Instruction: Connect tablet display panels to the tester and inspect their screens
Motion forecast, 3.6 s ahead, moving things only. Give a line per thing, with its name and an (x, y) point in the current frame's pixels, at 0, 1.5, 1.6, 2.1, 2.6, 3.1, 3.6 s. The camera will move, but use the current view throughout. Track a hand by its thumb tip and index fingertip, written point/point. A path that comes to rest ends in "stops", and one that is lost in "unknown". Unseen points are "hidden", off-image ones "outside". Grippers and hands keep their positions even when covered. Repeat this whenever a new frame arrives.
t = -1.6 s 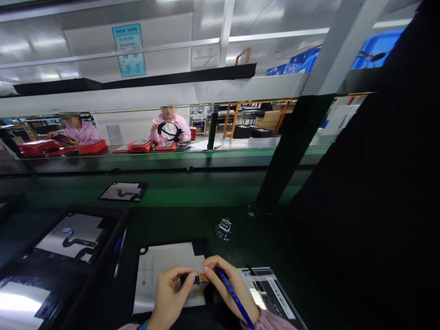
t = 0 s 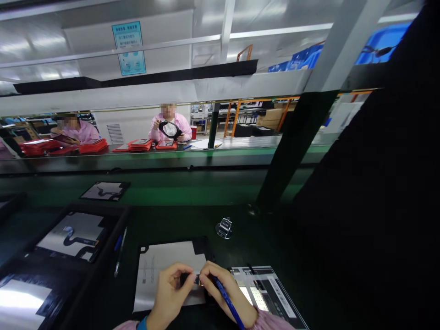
blue pen: (230, 303) (260, 293) (260, 293) (239, 279) (214, 281) (215, 285) (231, 274)
tablet display panel with flex cable: (173, 273) (155, 279) (156, 272) (156, 264) (158, 264) (158, 264) (170, 264)
tester board: (267, 296) (252, 300) stops
orange ribbon cable: (202, 279) (222, 288) (222, 288) hidden hidden hidden hidden
left hand: (196, 273)/(195, 274) (123, 271)/(117, 255) (124, 261)/(119, 247) (123, 251)/(119, 235) (129, 255)/(121, 232) (133, 254)/(119, 230) (125, 253)/(131, 259)
right hand: (199, 274)/(203, 288) (246, 268)/(243, 270) (245, 267)/(243, 269) (219, 254)/(225, 255) (196, 270)/(205, 272) (194, 274)/(206, 272) (209, 249)/(227, 261)

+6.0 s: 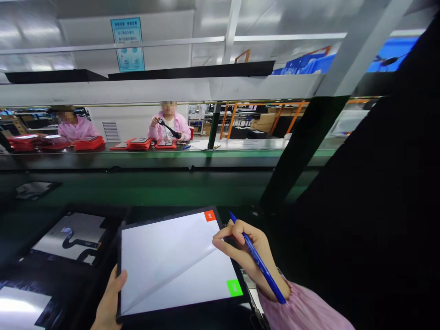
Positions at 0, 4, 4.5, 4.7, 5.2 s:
blue pen: (258, 259) (299, 324) outside outside outside
tablet display panel with flex cable: hidden (194, 317) outside outside outside
right hand: (214, 237)/(245, 246) (254, 306)/(283, 312) unknown

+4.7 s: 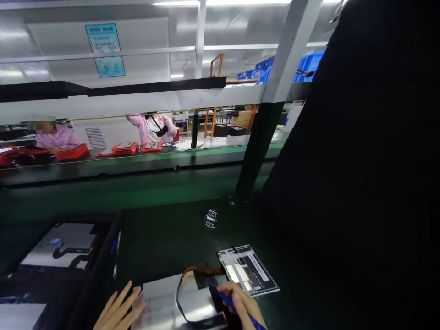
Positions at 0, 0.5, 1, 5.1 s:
blue pen: (241, 310) (252, 308) (214, 302) (90, 233)
tablet display panel with flex cable: (180, 303) (172, 308) (172, 308) hidden
tablet display panel with flex cable: (62, 245) (62, 245) (62, 245) (75, 216)
right hand: (235, 287)/(219, 290) (216, 290)/(231, 318) (211, 307)/(204, 305) (88, 221)/(75, 219)

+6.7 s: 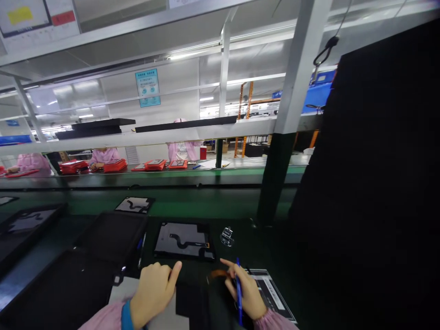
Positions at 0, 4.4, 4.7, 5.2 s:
blue pen: (239, 291) hidden (239, 294) (222, 282)
tablet display panel with flex cable: (155, 307) hidden hidden (185, 265)
orange ribbon cable: (217, 273) (234, 268) (233, 272) (206, 278)

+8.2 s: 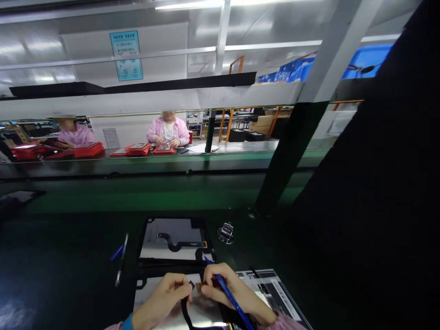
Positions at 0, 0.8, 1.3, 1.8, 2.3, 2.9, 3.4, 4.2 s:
blue pen: (228, 293) (228, 299) (218, 299) (220, 296) (223, 293) (264, 300) (279, 311) (255, 283)
tablet display panel with flex cable: (179, 302) (179, 302) (179, 302) (179, 302) (179, 302) (182, 304) (179, 282) (176, 252)
tester board: (274, 297) (274, 297) (274, 297) (274, 297) (274, 297) (254, 304) (258, 302) (258, 310)
orange ribbon cable: (200, 289) (200, 297) (197, 305) (195, 312) (193, 321) (237, 318) stops
left hand: (194, 285)/(188, 301) (201, 299)/(193, 311) (201, 311)/(192, 320) (201, 317)/(195, 323) (201, 312)/(195, 320) outside/(168, 309) unknown
right hand: (202, 293)/(214, 292) (200, 295)/(213, 291) (203, 304)/(209, 300) unknown

